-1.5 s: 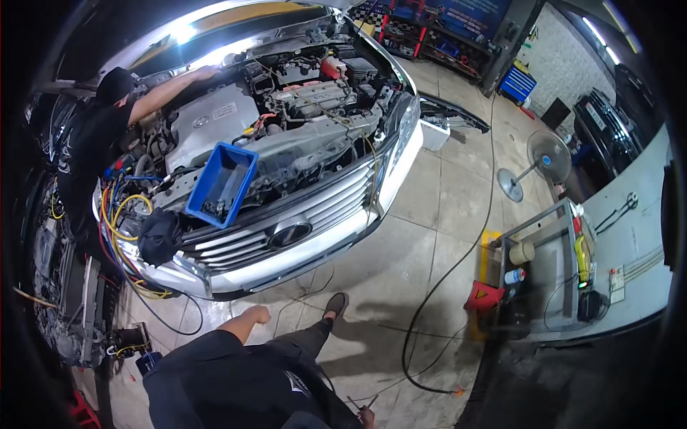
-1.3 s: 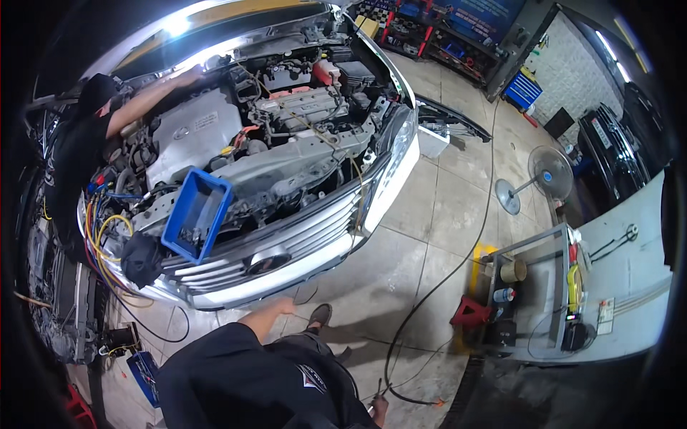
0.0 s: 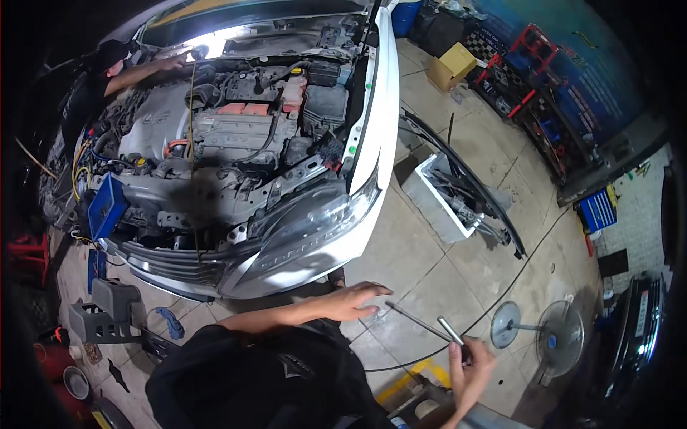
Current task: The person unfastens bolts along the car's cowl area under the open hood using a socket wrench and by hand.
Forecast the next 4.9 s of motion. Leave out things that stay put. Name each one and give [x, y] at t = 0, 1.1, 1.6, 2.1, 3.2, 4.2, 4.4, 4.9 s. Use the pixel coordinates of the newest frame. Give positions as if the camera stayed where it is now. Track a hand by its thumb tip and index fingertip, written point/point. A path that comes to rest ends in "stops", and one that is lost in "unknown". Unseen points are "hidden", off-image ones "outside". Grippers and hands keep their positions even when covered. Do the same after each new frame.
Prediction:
metal T-handle socket wrench: [425, 325] [326, 96] [286, 165] [243, 158] [324, 29] [307, 28] [308, 26] [311, 21]
left hand: [376, 311]/[390, 294] [320, 102]/[315, 105] [287, 188]/[284, 193] [224, 196]/[223, 200] [316, 28]/[313, 30] [316, 18]/[315, 18] [318, 15]/[310, 11] [318, 15]/[315, 15]
right hand: [450, 345]/[460, 345] [373, 76]/[367, 66] [210, 75]/[210, 71] [238, 92]/[232, 91] [348, 40]/[345, 36] [316, 30]/[316, 30] stops

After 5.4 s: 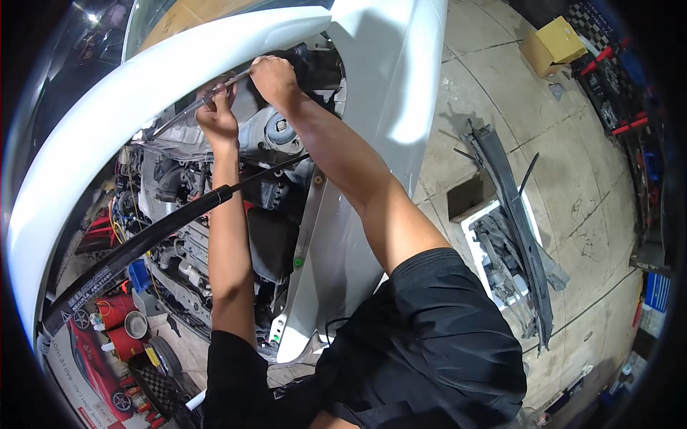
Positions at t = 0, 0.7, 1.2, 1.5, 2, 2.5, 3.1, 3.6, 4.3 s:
metal T-handle socket wrench: [232, 82] [229, 73] [228, 75] [208, 131] [225, 90] [228, 83] [224, 84] [219, 95] [189, 151]
left hand: [221, 85]/[221, 74] [186, 91]/[199, 80] [199, 102]/[209, 107] [203, 126]/[205, 122] [184, 134]/[195, 114] [170, 116]/[166, 96] [186, 113]/[184, 100] [176, 137]/[177, 127] [135, 209]/[145, 181]
right hand: [259, 69]/[263, 68] [266, 63]/[266, 66] [270, 56]/[274, 56] [276, 60]/[278, 63] [269, 64]/[271, 63] [266, 62]/[269, 62] [265, 63]/[267, 63] [251, 76]/[253, 78] [227, 124]/[235, 110]

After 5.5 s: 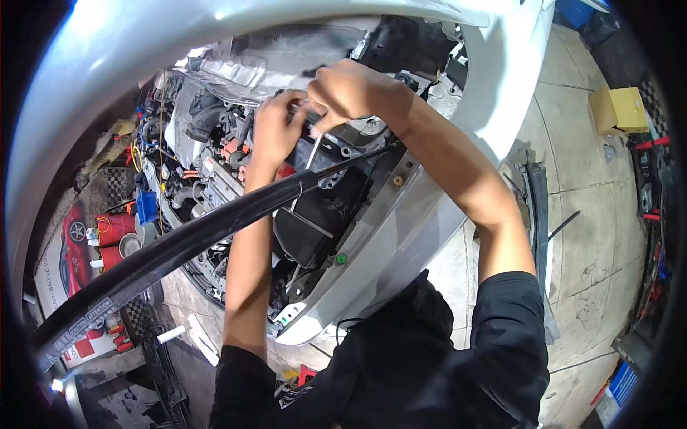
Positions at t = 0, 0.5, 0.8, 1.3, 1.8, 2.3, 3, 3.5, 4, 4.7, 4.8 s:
metal T-handle socket wrench: [316, 148] [321, 134] [323, 134] [320, 136] [325, 133] [327, 131] [322, 135] [316, 134] [318, 134] [325, 132] [324, 131]
left hand: [301, 111]/[298, 102] [322, 109]/[323, 98] [322, 107]/[319, 94] [336, 110]/[333, 97] [333, 113]/[322, 106] [336, 115]/[328, 105] [329, 111]/[315, 104] [325, 110]/[318, 100] [328, 110]/[323, 102] [329, 112]/[316, 103] [330, 114]/[322, 103]
right hand: [318, 127]/[329, 106] [308, 103]/[322, 90] [307, 106]/[316, 89] [311, 102]/[327, 90] [314, 100]/[328, 88] [319, 101]/[327, 89] [315, 97]/[333, 87] [313, 98]/[324, 87] [312, 96]/[327, 86] stops

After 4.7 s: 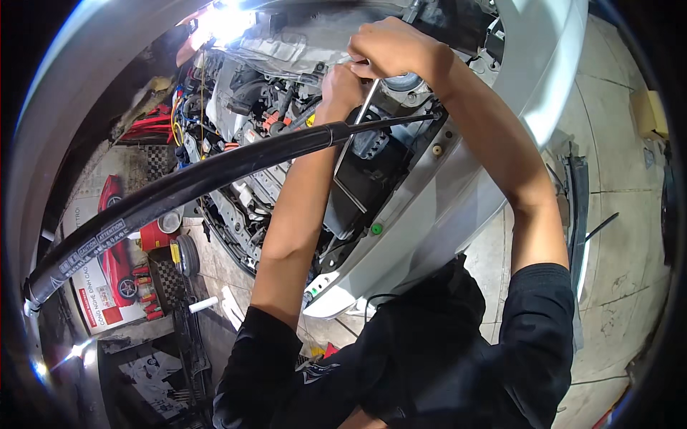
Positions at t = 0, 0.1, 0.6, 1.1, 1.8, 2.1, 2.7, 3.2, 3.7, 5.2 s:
metal T-handle socket wrench: [368, 101] [367, 100] [364, 100] [366, 102] [369, 100] [369, 98] [382, 96] [393, 100] [372, 92] [362, 98]
left hand: [374, 85]/[361, 76] [374, 87]/[366, 76] [367, 85]/[360, 74] [359, 77]/[351, 76] [364, 84]/[359, 79] [366, 86]/[359, 77] [409, 95]/[388, 86] [405, 87]/[393, 84] [371, 77]/[360, 82] [371, 81]/[369, 69]
right hand: [358, 65]/[374, 57] [360, 66]/[374, 57] [358, 64]/[374, 56] [356, 66]/[366, 53] [359, 67]/[366, 53] [361, 54]/[364, 40] [366, 56]/[369, 44] [376, 61]/[382, 49] [373, 27]/[387, 17] [357, 38]/[366, 27]

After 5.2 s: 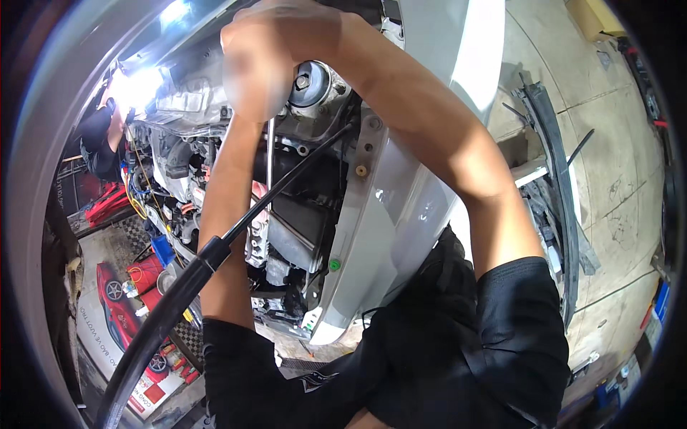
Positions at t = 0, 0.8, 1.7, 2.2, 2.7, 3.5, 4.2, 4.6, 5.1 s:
metal T-handle socket wrench: [270, 134] [277, 97] [265, 108] [265, 115] [261, 122] [272, 130] [262, 171] [276, 171] [260, 121]
left hand: [279, 104]/[274, 91] [288, 45]/[291, 31] unknown
right hand: [238, 73]/[245, 54] [207, 43]/[208, 32] [201, 71]/[230, 40] [242, 53]/[235, 42] [255, 57]/[264, 43] [238, 78]/[253, 60] [240, 76]/[258, 56] [243, 74]/[265, 50] [239, 92]/[255, 67]

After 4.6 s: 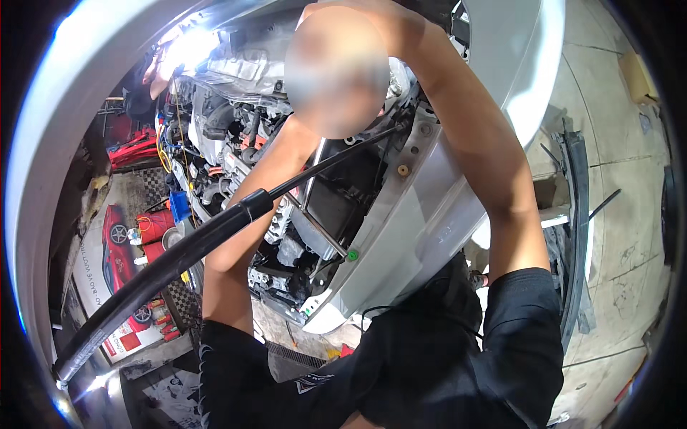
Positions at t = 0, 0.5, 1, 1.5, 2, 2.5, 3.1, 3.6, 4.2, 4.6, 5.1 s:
metal T-handle socket wrench: [319, 152] [312, 104] [214, 114] [231, 109] [222, 113] [214, 216] [266, 375] [372, 344] [378, 363] [275, 359] [229, 298]
left hand: [377, 111]/[376, 98] [208, 141]/[225, 131] [144, 170]/[151, 164] [137, 125]/[147, 97] [127, 142]/[136, 106] [157, 255]/[156, 224] [263, 423]/[266, 414] [348, 345]/[358, 347] [363, 341]/[374, 343] [279, 381]/[286, 380] [235, 342]/[244, 336]
right hand: [309, 55]/[333, 38] [300, 71]/[318, 52] [284, 86]/[286, 88] [304, 91]/[295, 94] [313, 94]/[296, 93] [346, 77]/[347, 78] [389, 79]/[390, 77] [386, 89]/[390, 81] [388, 85]/[390, 71] [375, 242]/[404, 220] [247, 290]/[212, 282]

